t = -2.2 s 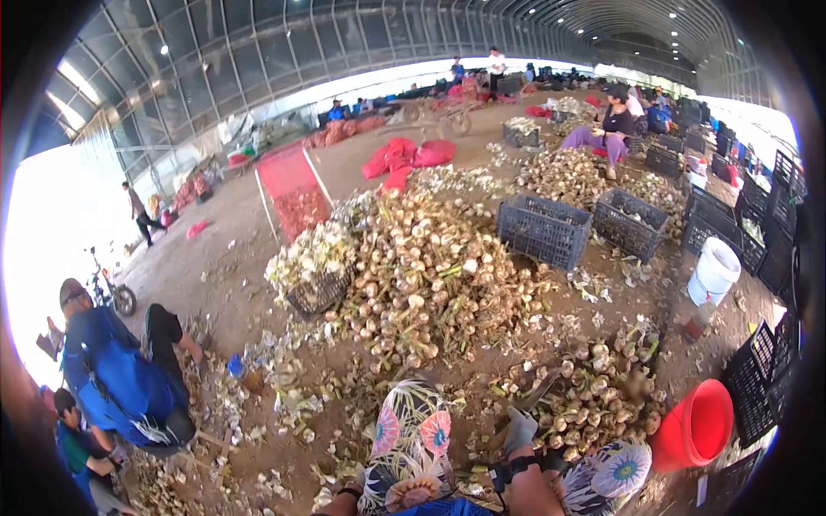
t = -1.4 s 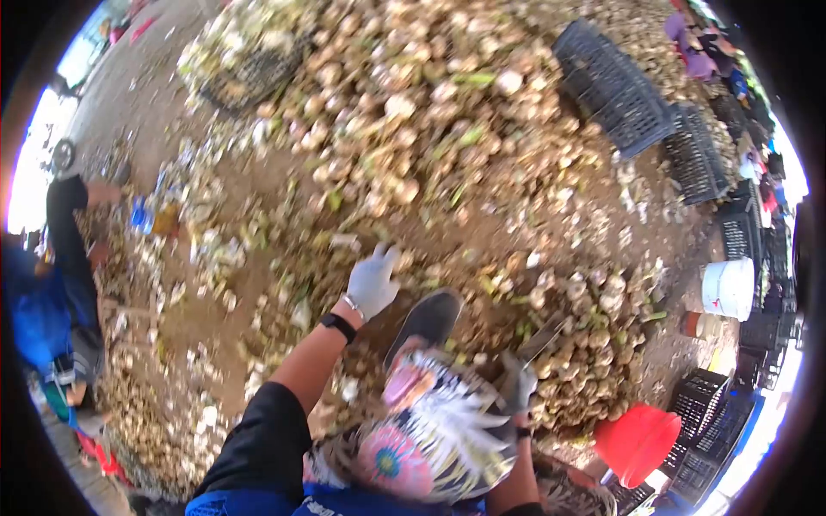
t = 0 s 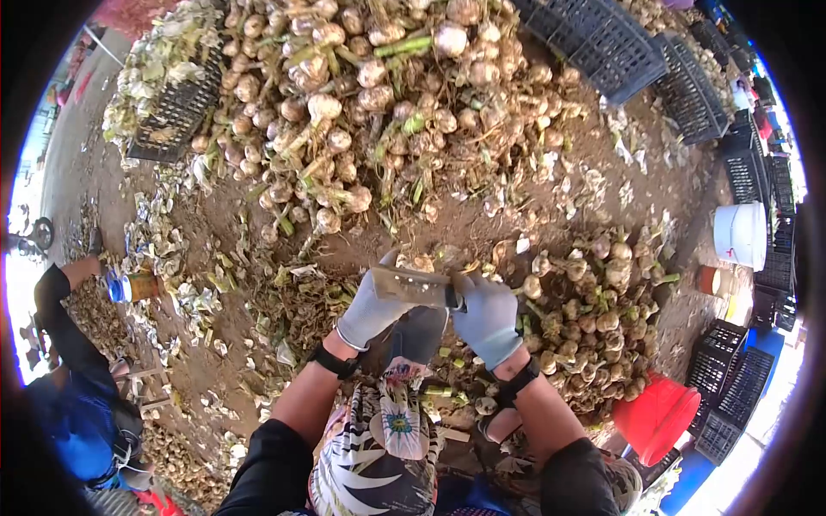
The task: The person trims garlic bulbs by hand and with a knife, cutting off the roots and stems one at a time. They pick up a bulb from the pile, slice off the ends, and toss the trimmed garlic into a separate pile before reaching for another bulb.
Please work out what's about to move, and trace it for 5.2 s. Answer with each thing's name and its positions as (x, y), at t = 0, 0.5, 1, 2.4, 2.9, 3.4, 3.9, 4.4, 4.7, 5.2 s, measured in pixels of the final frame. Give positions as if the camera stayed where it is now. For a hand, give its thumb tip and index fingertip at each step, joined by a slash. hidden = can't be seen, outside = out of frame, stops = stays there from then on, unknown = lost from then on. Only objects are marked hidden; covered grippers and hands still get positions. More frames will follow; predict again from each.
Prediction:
steel cleaver: (416, 288) (403, 281) (441, 303) (462, 232) (393, 299) (459, 278) (437, 288) (483, 233) (425, 264) (427, 289)
garlic bulb: (416, 264) (415, 262) (416, 283) hidden hidden hidden hidden hidden hidden hidden
garlic bulb: (328, 221) (328, 221) (328, 221) (404, 275) (406, 278) (421, 314) (503, 306) hidden hidden hidden
garlic bulb: (359, 199) (359, 199) (359, 199) (359, 199) (359, 199) (359, 199) (359, 199) (403, 244) (405, 277) (409, 291)
left hand: (425, 291)/(416, 255) (415, 299)/(403, 252) (429, 315)/(419, 270) (407, 299)/(401, 263) (405, 309)/(393, 266) (422, 333)/(425, 304) (489, 334)/(516, 311) (407, 257)/(406, 223) (419, 299)/(413, 266) (412, 317)/(417, 276)
right hand: (458, 301)/(457, 279) (447, 297)/(446, 282) (451, 303)/(450, 293) (421, 276)/(421, 269) (437, 307)/(436, 291) (449, 307)/(455, 300) (452, 328)/(455, 327) (441, 268)/(440, 261) (434, 290)/(437, 278) (450, 299)/(450, 290)

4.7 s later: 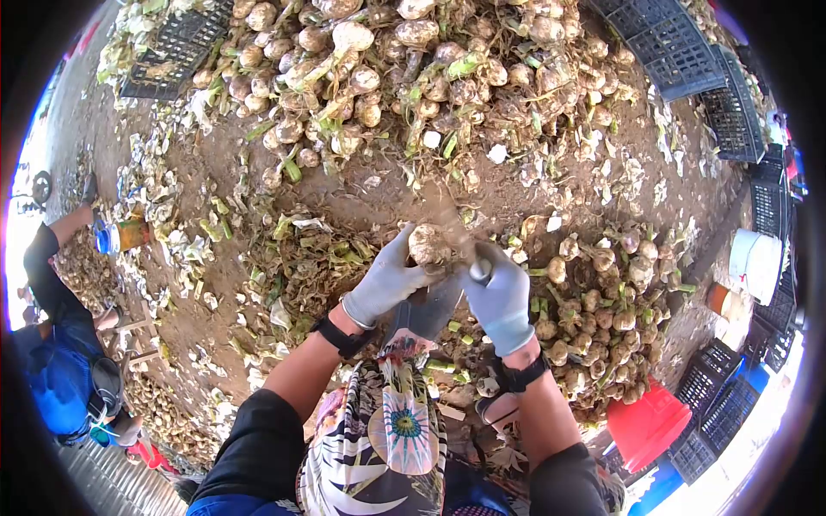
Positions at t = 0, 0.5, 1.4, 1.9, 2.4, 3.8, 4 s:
steel cleaver: (456, 232) (452, 260) (459, 256) hidden hidden (482, 218) (401, 276)
garlic bulb: (429, 244) (434, 263) (494, 285) (412, 269) (530, 265) hidden hidden
left hand: (443, 273)/(439, 232) (437, 297)/(445, 245) (471, 333)/(486, 326) (389, 206)/(405, 250) (504, 270)/(515, 244) (415, 276)/(413, 238) (391, 276)/(398, 241)
right hand: (462, 265)/(467, 251) (477, 275)/(477, 264) (477, 296)/(469, 302) (447, 295)/(456, 297) (450, 300)/(449, 299) (429, 265)/(433, 246) (448, 287)/(448, 272)

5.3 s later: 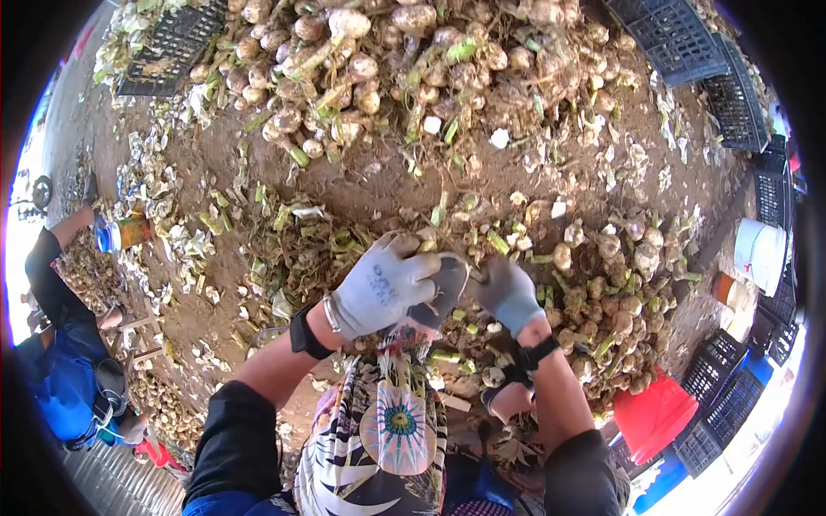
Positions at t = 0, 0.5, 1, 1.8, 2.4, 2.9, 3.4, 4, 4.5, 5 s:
steel cleaver: (472, 268) (490, 238) (494, 189) (402, 263) (413, 280) (436, 250) (498, 283) (501, 199) (380, 261) (463, 228)
garlic bulb: hidden (272, 136) (390, 215) (416, 237) (425, 247) (443, 266) (487, 244) hidden hidden hidden
garlic bulb: hidden hidden hidden hidden hidden hidden hidden (355, 168) (400, 229) (409, 305)
left hand: (420, 292)/(424, 291) (293, 142)/(270, 151) (378, 239)/(375, 217) (411, 276)/(402, 220) (432, 290)/(436, 242) (443, 304)/(452, 292) (483, 261)/(495, 222) (355, 193)/(343, 186) (395, 268)/(391, 219) (416, 317)/(425, 272)
right hand: (464, 285)/(472, 277) (464, 286)/(464, 282) (443, 240)/(441, 229) (459, 278)/(458, 261) (469, 273)/(467, 264) (472, 281)/(475, 266) (476, 323)/(480, 318) (460, 246)/(461, 241) (427, 266)/(435, 255) (468, 270)/(468, 261)

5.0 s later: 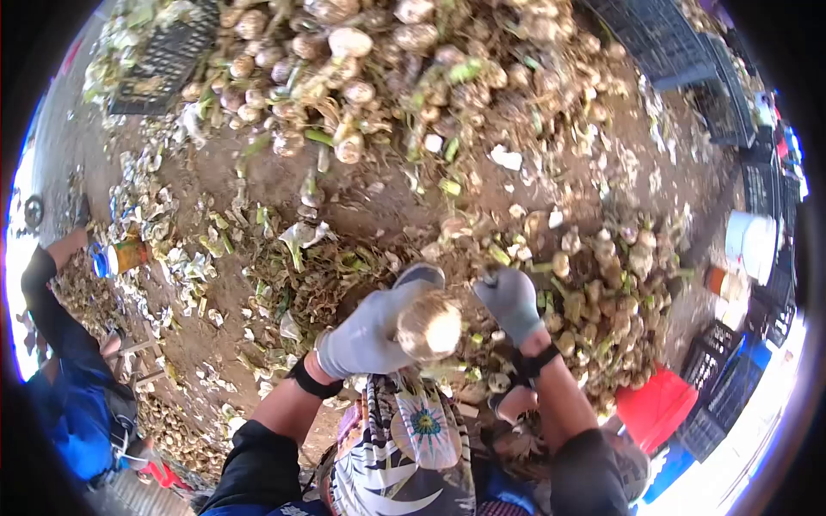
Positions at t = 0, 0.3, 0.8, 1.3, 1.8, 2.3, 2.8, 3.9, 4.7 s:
steel cleaver: (473, 248) (517, 228) (495, 232) (478, 236) (493, 204) (403, 271) (403, 284) (414, 291) (448, 267)
garlic bulb: (429, 326) (433, 284) (544, 329) hidden hidden hidden hidden hidden hidden
garlic bulb: (348, 148) (348, 148) (348, 148) (336, 157) (425, 248) (426, 255) (427, 263) (429, 271) (514, 309)
left hand: (436, 337)/(443, 294) (412, 262)/(406, 234) (520, 332)/(531, 298) (344, 182)/(330, 158) (443, 274)/(428, 229) (425, 300)/(418, 246) (424, 304)/(415, 245) (423, 307)/(411, 260) (480, 337)/(505, 317)
right hand: (475, 284)/(474, 275) (455, 275)/(451, 262) (472, 304)/(466, 296) (454, 277)/(456, 277) (453, 256)/(450, 243) (455, 294)/(460, 276) (455, 304)/(455, 281) (463, 306)/(461, 293) (454, 317)/(454, 318)

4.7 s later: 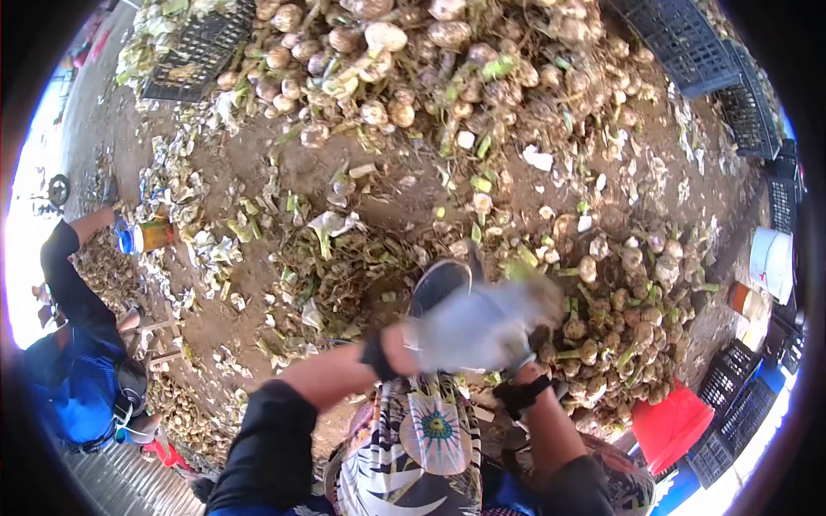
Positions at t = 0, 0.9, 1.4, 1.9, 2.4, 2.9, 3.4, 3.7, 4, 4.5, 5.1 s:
steel cleaver: (475, 264) (528, 193) (433, 271) (488, 245) (481, 281) (488, 267) (510, 243) (531, 196) (507, 189) (435, 265) (508, 286)
garlic bulb: (314, 134) (448, 236) (451, 240) (461, 277) (455, 266) (435, 259) hidden hidden hidden hidden hidden
garlic bulb: (373, 114) (373, 114) (373, 114) (373, 114) (373, 114) (373, 114) (373, 114) (400, 137) (452, 219) (466, 215) (465, 240)
left hand: (503, 333)/(529, 313) (461, 270)/(439, 222) (444, 280)/(437, 228) (460, 322)/(471, 277) (441, 318)/(446, 316) (445, 280)/(444, 271) (376, 141)/(351, 138) (393, 181)/(389, 181) (463, 263)/(456, 221) (451, 275)/(444, 227) (458, 299)/(471, 293)
right hand: (478, 316)/(478, 317) (472, 240)/(470, 228) (484, 287)/(485, 270) (501, 283)/(505, 274) (486, 311)/(486, 302) (486, 310)/(490, 316) (484, 285)/(486, 283) (492, 238)/(490, 232) (468, 246)/(472, 223) (489, 279)/(487, 263) (492, 307)/(501, 305)

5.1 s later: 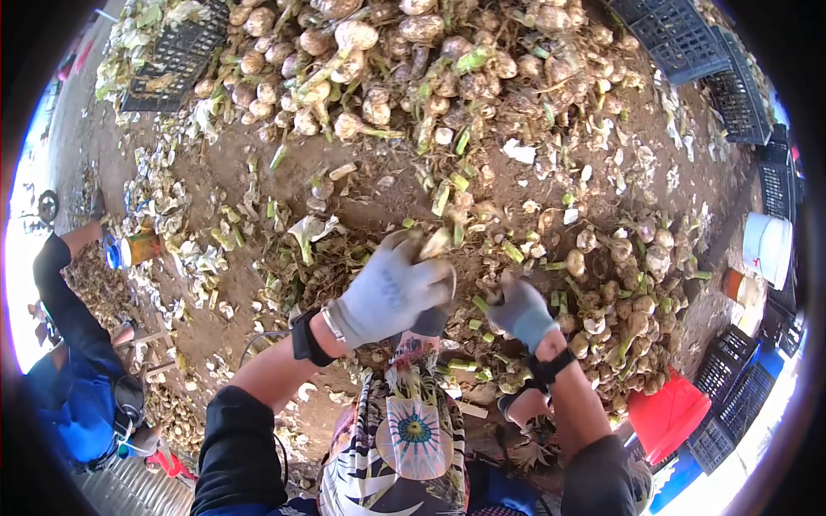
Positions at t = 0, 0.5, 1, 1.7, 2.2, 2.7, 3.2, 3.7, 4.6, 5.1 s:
steel cleaver: (493, 284) (492, 233) (505, 173) (406, 269) (496, 257) (459, 269) (501, 245) (402, 236) (411, 277) (528, 214)
garlic bulb: (347, 125) (349, 128) (439, 234) (428, 242) (442, 265) hidden hidden hidden hidden hidden
garlic bulb: (306, 123) (306, 123) (306, 123) (306, 123) (306, 123) (306, 123) (320, 135) (403, 236) (413, 253) (445, 259)
left hand: (439, 302)/(452, 295) (369, 129)/(337, 134) (441, 259)/(428, 204) (440, 278)/(425, 231) (451, 299)/(448, 249) (498, 342)/(524, 327) (321, 153)/(304, 142) (414, 257)/(412, 224) (402, 280)/(397, 282) (409, 247)/(422, 223)
right hand: (477, 306)/(487, 303) (472, 280)/(474, 276) (454, 233)/(452, 216) (461, 282)/(464, 274) (502, 276)/(503, 265) (475, 316)/(482, 308) (480, 290)/(481, 283) (443, 263)/(445, 241) (443, 293)/(438, 270) (473, 255)/(466, 237)

